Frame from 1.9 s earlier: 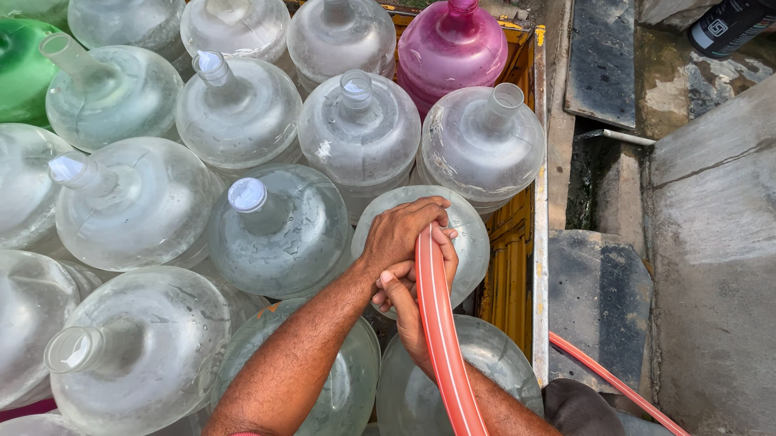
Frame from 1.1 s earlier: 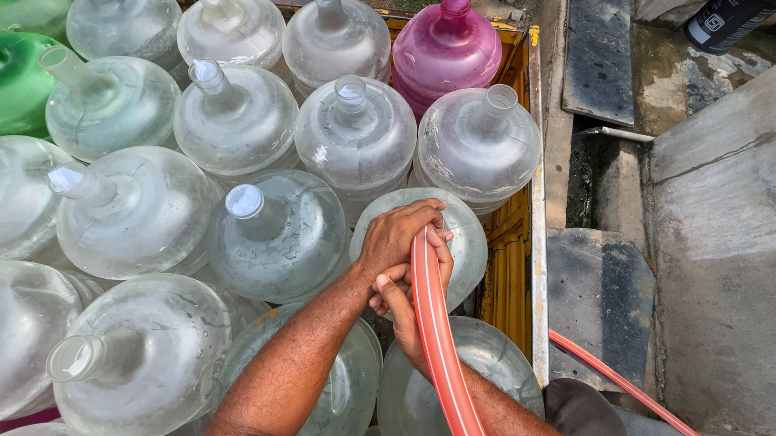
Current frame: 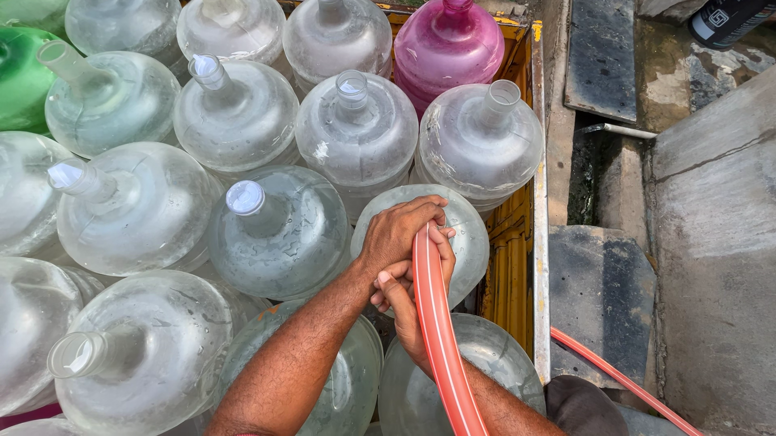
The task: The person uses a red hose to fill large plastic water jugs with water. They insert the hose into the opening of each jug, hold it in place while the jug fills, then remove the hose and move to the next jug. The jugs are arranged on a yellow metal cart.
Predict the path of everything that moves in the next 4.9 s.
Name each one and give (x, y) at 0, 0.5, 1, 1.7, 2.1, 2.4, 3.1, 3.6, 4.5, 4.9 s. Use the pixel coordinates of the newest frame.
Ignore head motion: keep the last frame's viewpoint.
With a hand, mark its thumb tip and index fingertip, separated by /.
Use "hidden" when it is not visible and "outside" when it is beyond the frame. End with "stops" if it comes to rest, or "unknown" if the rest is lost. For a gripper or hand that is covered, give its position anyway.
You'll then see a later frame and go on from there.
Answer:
red hose with white stripes: (436, 328) (437, 329) (437, 330) (437, 331) (445, 331) (448, 330) (449, 329) (452, 328) (463, 332) (462, 333)
right hand: (387, 278)/(434, 230) (388, 277)/(433, 231) (389, 278)/(434, 231) (385, 282)/(441, 230) (461, 311)/(511, 253) (459, 404)/(516, 380) (435, 425)/(475, 400) (440, 404)/(471, 378) outside/(472, 312) (462, 369)/(467, 297)

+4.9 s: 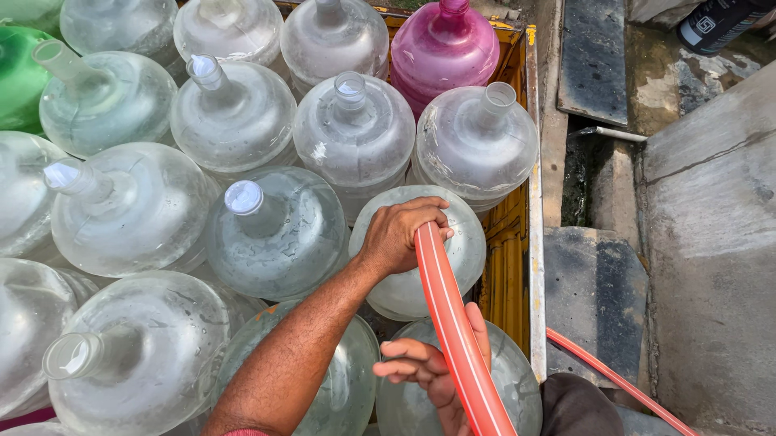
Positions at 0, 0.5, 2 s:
red hose with white stripes: (455, 329) (400, 326) (429, 333)
right hand: (455, 364)/(460, 295) (354, 417)/(417, 294) (384, 374)/(417, 287)

